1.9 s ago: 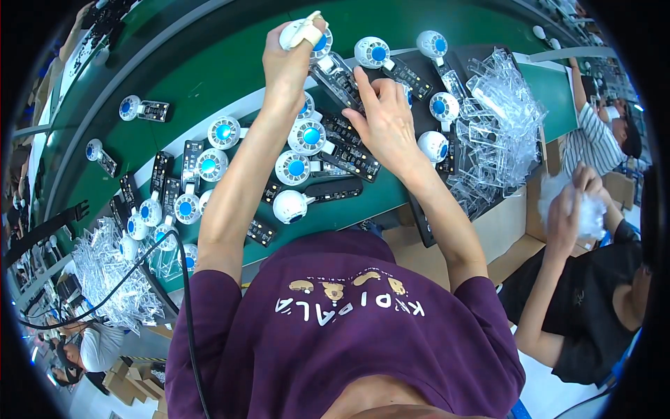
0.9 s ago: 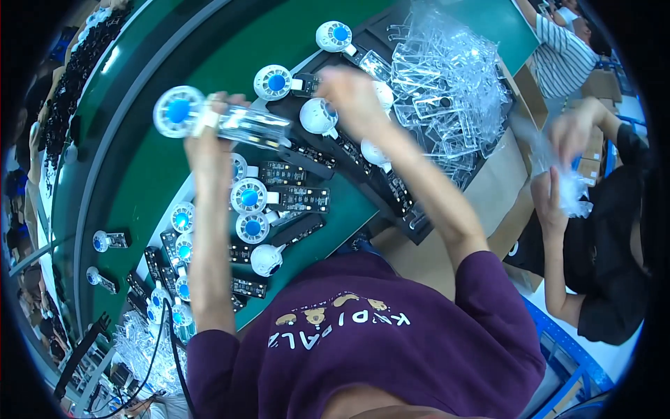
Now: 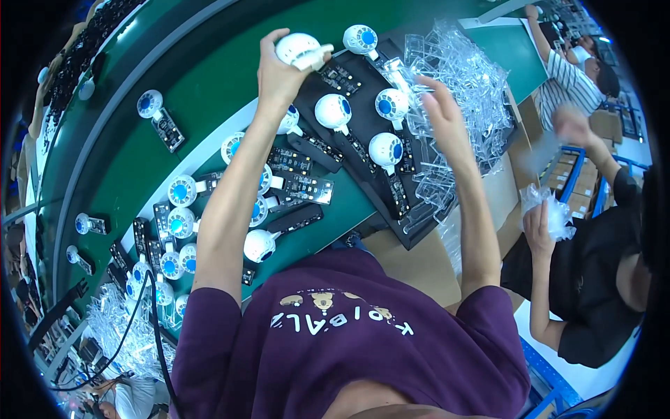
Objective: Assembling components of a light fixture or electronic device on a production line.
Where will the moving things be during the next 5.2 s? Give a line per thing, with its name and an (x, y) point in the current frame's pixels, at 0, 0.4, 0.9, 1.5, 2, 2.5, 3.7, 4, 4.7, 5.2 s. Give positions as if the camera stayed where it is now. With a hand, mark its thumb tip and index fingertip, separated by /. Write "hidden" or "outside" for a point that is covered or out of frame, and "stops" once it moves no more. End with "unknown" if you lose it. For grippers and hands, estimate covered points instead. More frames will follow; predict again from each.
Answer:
white and blue handheld fan: (314, 60) (291, 61) (290, 51) (281, 89) (220, 58) (170, 102) stops
white and blue handheld fan: (374, 52) (374, 52) (374, 52) (374, 52) (374, 52) (388, 52) (232, 110) (270, 111) (167, 111) (167, 111)
white and blue handheld fan: (342, 126) (342, 126) (342, 126) (342, 126) (342, 126) (342, 126) (342, 126) (342, 126) (342, 126) (307, 92)
clear plastic cover: (406, 82) (321, 82) (310, 74) (328, 97) (253, 72) hidden hidden hidden hidden hidden
clear plastic cover: hidden hidden hidden hidden (405, 74) (425, 81) (281, 113) (324, 105) hidden hidden
clear plastic cover: hidden hidden hidden hidden hidden hidden hidden hidden (415, 56) (374, 42)
left hand: (324, 56)/(289, 38) (289, 36)/(273, 43) (288, 30)/(277, 40) (306, 74)/(303, 64) (254, 38)/(246, 43) (382, 35)/(358, 33) (259, 84)/(269, 71) (299, 92)/(286, 75) (317, 87)/(283, 73) (305, 84)/(281, 70)
right hand: (417, 99)/(416, 82) (328, 99)/(334, 60) (312, 98)/(320, 55) (355, 73)/(339, 72) (422, 77)/(414, 61) (431, 87)/(415, 74) (283, 118)/(284, 72) (348, 72)/(323, 82) (429, 53)/(398, 41) (384, 75)/(382, 44)

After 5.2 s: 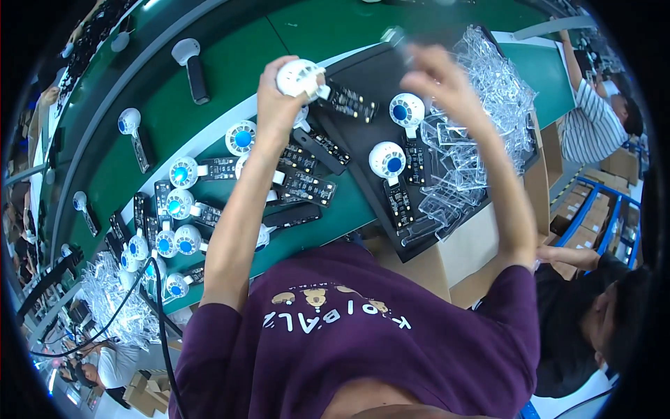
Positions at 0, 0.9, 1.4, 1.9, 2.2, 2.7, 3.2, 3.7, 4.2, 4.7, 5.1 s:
white and blue handheld fan: (319, 89) (212, 145) (306, 181) (247, 26) (110, 142) stops
white and blue handheld fan: (408, 124) (408, 124) (408, 124) (408, 124) (414, 127) (329, 70) (274, 69) (223, 87) (178, 138) (152, 101) (125, 119)
clear plastic cover: (398, 44) (287, 121) (330, 140) hidden hidden hidden hidden hidden hidden hidden hidden
clear plastic cover: hidden hidden hidden (428, 139) (430, 128) (389, 87) (365, 70) (276, 74) (262, 103) (176, 112) hidden
left hand: (319, 79)/(296, 61) (269, 97)/(274, 83) (334, 142)/(316, 116) (276, 40)/(253, 30) (410, 128)/(404, 103) (328, 64)/(302, 29) (271, 35)/(254, 33) (250, 45)/(229, 40) (227, 86)/(236, 70) (159, 84)/(164, 86) (174, 73)/(164, 91)
right hand: (403, 80)/(406, 46) (290, 127)/(297, 87) (378, 90)/(339, 99) (432, 151)/(435, 138) (436, 137)/(440, 123) (402, 88)/(413, 65) (371, 98)/(368, 60) (285, 95)/(290, 54) (282, 80)/(281, 67) (422, 69)/(435, 61) (455, 96)/(464, 93)

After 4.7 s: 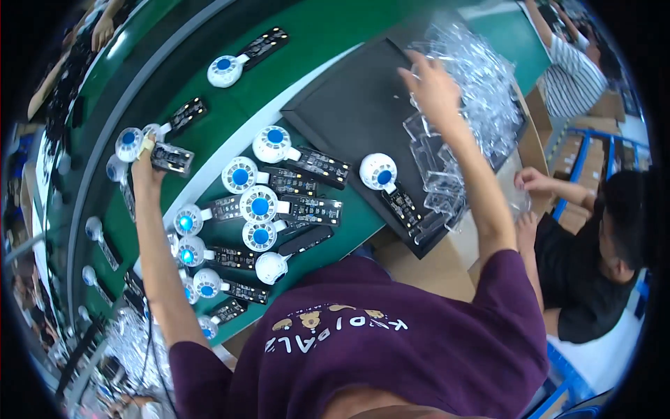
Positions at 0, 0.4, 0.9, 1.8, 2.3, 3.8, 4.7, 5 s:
white and blue handheld fan: (147, 150) (92, 287) stops
white and blue handheld fan: (171, 124) (171, 124) (148, 136) (146, 181) (162, 166) (166, 160) stops
white and blue handheld fan: (241, 61) (241, 61) (241, 61) (241, 61) (241, 61) (143, 186) (229, 107) (283, 84)
clear plastic cover: hidden (436, 96) (367, 103) (232, 121) (248, 135) (290, 51) hidden hidden
clear plastic cover: hidden hidden hidden hidden hidden hidden (432, 139) (310, 115)
left hand: (150, 133)/(155, 134) (162, 120)/(155, 139) (148, 121)/(128, 144) (171, 125)/(169, 111) (214, 118)/(211, 104) (132, 180)/(118, 199) (169, 102)/(191, 87) (240, 79)/(238, 76)
right hand: (399, 70)/(409, 58) (436, 89)/(444, 83) (373, 105)/(375, 79) (229, 161)/(223, 118) (233, 164)/(225, 123) (327, 20)/(337, 32) (434, 127)/(437, 114) (322, 140)/(334, 110)

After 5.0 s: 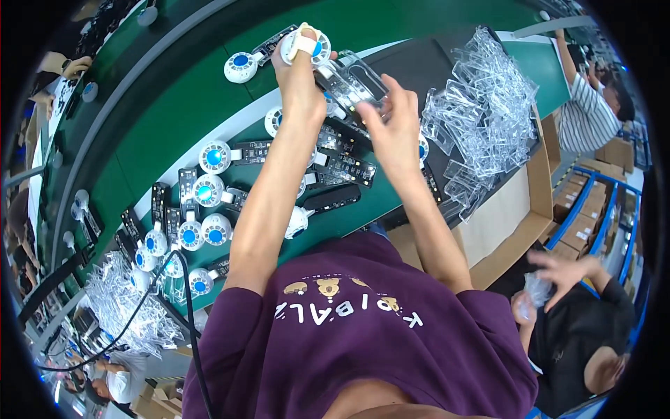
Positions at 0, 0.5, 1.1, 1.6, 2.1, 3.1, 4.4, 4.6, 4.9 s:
white and blue handheld fan: (319, 63) (315, 54) (307, 68) (294, 98) (137, 141) stops
white and blue handheld fan: (341, 113) (341, 113) (341, 113) (341, 113) (341, 113) (312, 64) (157, 104) stops
white and blue handheld fan: hidden hidden hidden hidden hidden hidden (310, 18) (289, 16) (266, 27)
clear plastic cover: (361, 80) (340, 79) (343, 85) (357, 90) hidden hidden hidden hidden hidden
clear plastic cover: hidden (408, 82) (408, 82) (408, 82) (406, 93) (333, 86) hidden hidden hidden
clear plastic cover: hidden hidden hidden hidden hidden hidden (454, 95) (426, 81) (385, 84)
left hand: (308, 31)/(298, 33) (307, 26)/(284, 29) (317, 51)/(320, 46) (352, 65)/(339, 52) (294, 91)/(269, 90) (318, 47)/(293, 46) (287, 15)/(273, 35) (289, 7)/(271, 22) (249, 3)/(238, 9)
right hand: (370, 103)/(383, 80) (351, 113)/(366, 72) (356, 109)/(363, 68) (383, 65)/(360, 77) (417, 83)/(392, 71) (337, 111)/(346, 69) (439, 115)/(444, 111) (433, 89)/(431, 91) (398, 83)/(393, 67)

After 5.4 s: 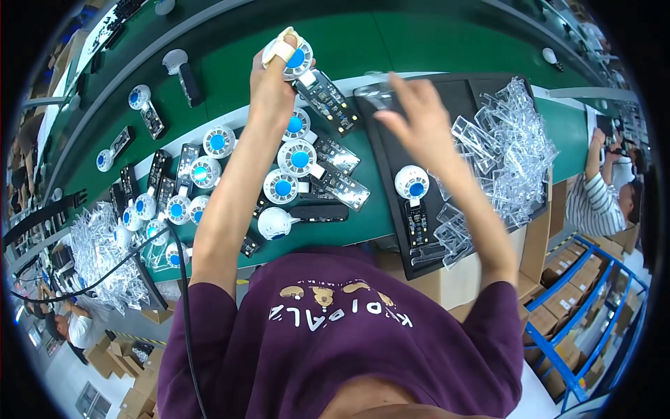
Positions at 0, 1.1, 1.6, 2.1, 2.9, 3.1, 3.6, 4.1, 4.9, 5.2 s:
white and blue handheld fan: (309, 75) (294, 93) (299, 26) (134, 108) stops
white and blue handheld fan: (414, 197) (414, 197) (414, 197) (434, 205) (367, 100) (356, 99) (366, 145) (314, 39) (226, 69) (226, 69)
white and blue handheld fan: (316, 168) (316, 168) (316, 168) (316, 168) (316, 168) (316, 168) (316, 168) (316, 168) (331, 92) (354, 94)
clear plastic cover: (377, 92) (339, 106) hidden hidden hidden hidden hidden hidden hidden hidden
clear plastic cover: hidden hidden (463, 166) (445, 155) (377, 118) (381, 113) (379, 133) (318, 62) hidden hidden
clear plastic cover: hidden hidden hidden hidden (448, 151) (448, 151) (448, 151) (448, 151) (448, 155) (378, 117)
left hand: (291, 39)/(291, 39) (323, 89)/(319, 75) (311, 44)/(297, 37) (431, 203)/(422, 170) (379, 81)/(349, 69) (360, 91)/(348, 76) (385, 144)/(377, 118) (307, 45)/(296, 49) (347, 90)/(316, 63) (351, 66)/(341, 65)
right hand: (382, 115)/(395, 78) (377, 79)/(353, 86) (462, 164)/(467, 163) (449, 164)/(455, 152) (376, 138)/(397, 107) (368, 136)/(390, 100) (404, 107)/(378, 112) (463, 153)/(460, 145) (454, 155)/(464, 141) (377, 137)/(399, 106)

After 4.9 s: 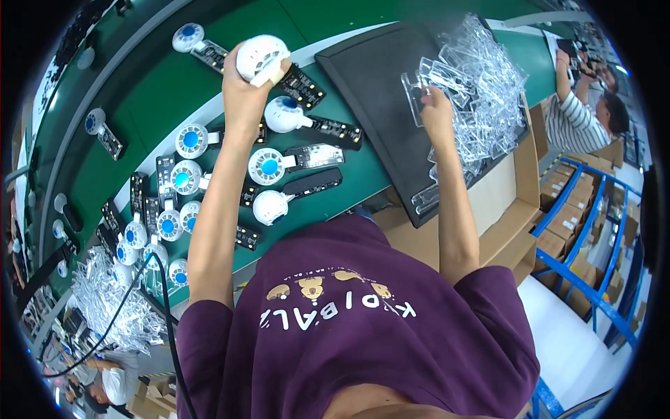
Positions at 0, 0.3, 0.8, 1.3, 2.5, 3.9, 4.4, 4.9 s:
white and blue handheld fan: (274, 68) (299, 61) (297, 58) (294, 55) (331, 112) (145, 79) stops
white and blue handheld fan: hidden hidden hidden hidden outside outside outside (227, 24)
clear plastic cover: (415, 98) (331, 78) (317, 75) (316, 75) (366, 87) hidden hidden hidden
clear plastic cover: hidden hidden hidden hidden hidden hidden (412, 69) (392, 84)
left hand: (290, 61)/(251, 46) (287, 36)/(278, 40) (294, 37)/(277, 42) (299, 41)/(272, 45) (374, 99)/(351, 67) (357, 47)/(391, 64) (366, 60)/(343, 1) (217, 15)/(203, 34)
right hand: (420, 97)/(427, 81) (336, 99)/(350, 61) (318, 94)/(338, 50) (309, 99)/(333, 53) (405, 60)/(375, 70) (427, 34)/(393, 20) (380, 37)/(360, 48) (413, 88)/(400, 71)

